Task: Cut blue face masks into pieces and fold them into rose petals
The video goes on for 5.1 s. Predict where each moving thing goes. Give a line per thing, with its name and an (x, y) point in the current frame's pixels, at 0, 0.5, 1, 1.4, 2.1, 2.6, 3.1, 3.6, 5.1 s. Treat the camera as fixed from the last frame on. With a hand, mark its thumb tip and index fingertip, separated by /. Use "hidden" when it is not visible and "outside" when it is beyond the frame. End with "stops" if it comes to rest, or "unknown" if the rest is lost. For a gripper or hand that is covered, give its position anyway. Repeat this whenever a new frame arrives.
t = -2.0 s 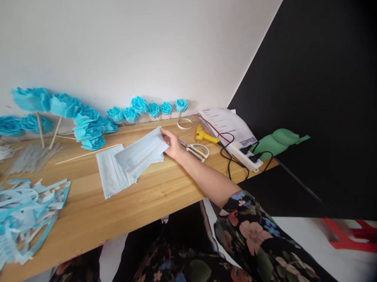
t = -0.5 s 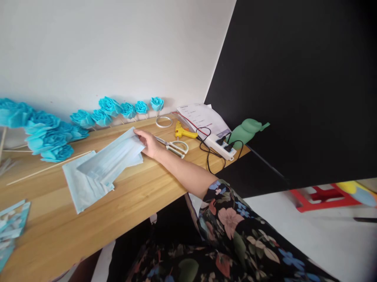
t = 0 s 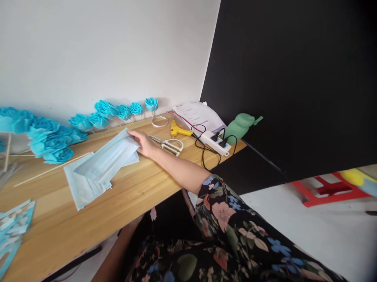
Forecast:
light blue face mask: hidden (108, 160) (111, 161) (99, 145) (105, 147) (108, 147) (108, 152) (108, 153) (98, 138)

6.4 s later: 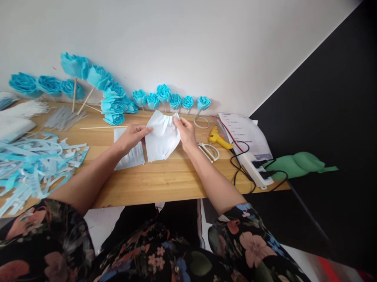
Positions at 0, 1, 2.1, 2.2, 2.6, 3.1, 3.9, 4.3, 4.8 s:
light blue face mask: (162, 136) (154, 146) (157, 122) (160, 121) (162, 120) (158, 143) (151, 128) (153, 125) (156, 136)
left hand: (153, 129)/(152, 135) (156, 131)/(155, 135) (140, 114)/(143, 115) (145, 118)/(147, 117) (153, 128)/(150, 118) (152, 132)/(160, 132) (149, 122)/(149, 125) (149, 127)/(150, 125) (146, 133)/(148, 136)
right hand: (173, 117)/(173, 125) (163, 126)/(161, 128) (181, 113)/(179, 118) (182, 112)/(181, 117) (187, 111)/(184, 115) (170, 120)/(169, 118) (161, 127)/(163, 132) (164, 126)/(162, 125) (168, 120)/(159, 122)

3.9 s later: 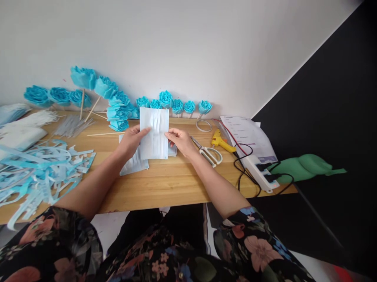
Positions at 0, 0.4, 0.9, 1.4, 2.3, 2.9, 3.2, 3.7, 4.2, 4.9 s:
light blue face mask: (154, 133) (156, 130) (160, 141) (159, 135) (157, 130) (159, 142) (163, 138) (161, 131) (153, 127) (173, 124)
left hand: (153, 128)/(153, 130) (153, 133)/(154, 130) (150, 138)/(152, 141) (153, 128)/(151, 117) (150, 126)/(150, 120) (158, 134)/(155, 120) (157, 132)/(159, 130) (158, 134)/(152, 142) (150, 126)/(145, 136) (150, 127)/(157, 137)
right hand: (164, 133)/(166, 137) (167, 131)/(165, 130) (171, 125)/(162, 127) (167, 129)/(167, 132) (160, 138)/(163, 145) (165, 132)/(166, 141) (171, 126)/(170, 134) (175, 123)/(172, 133) (166, 131)/(166, 114) (182, 118)/(177, 120)

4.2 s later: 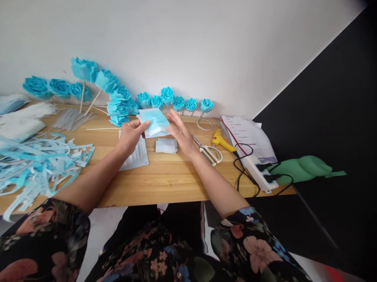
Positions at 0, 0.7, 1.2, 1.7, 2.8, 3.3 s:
light blue face mask: (154, 123) (174, 121) (163, 133) (162, 134) (169, 122) (171, 122)
left hand: (151, 122)/(146, 132) (151, 122)/(157, 133) (158, 128)/(158, 129) unknown
right hand: (168, 127)/(168, 110) (183, 115)/(178, 117) (169, 122)/(167, 133) (165, 127)/(164, 131) (182, 116)/(177, 114) (178, 119)/(178, 114)

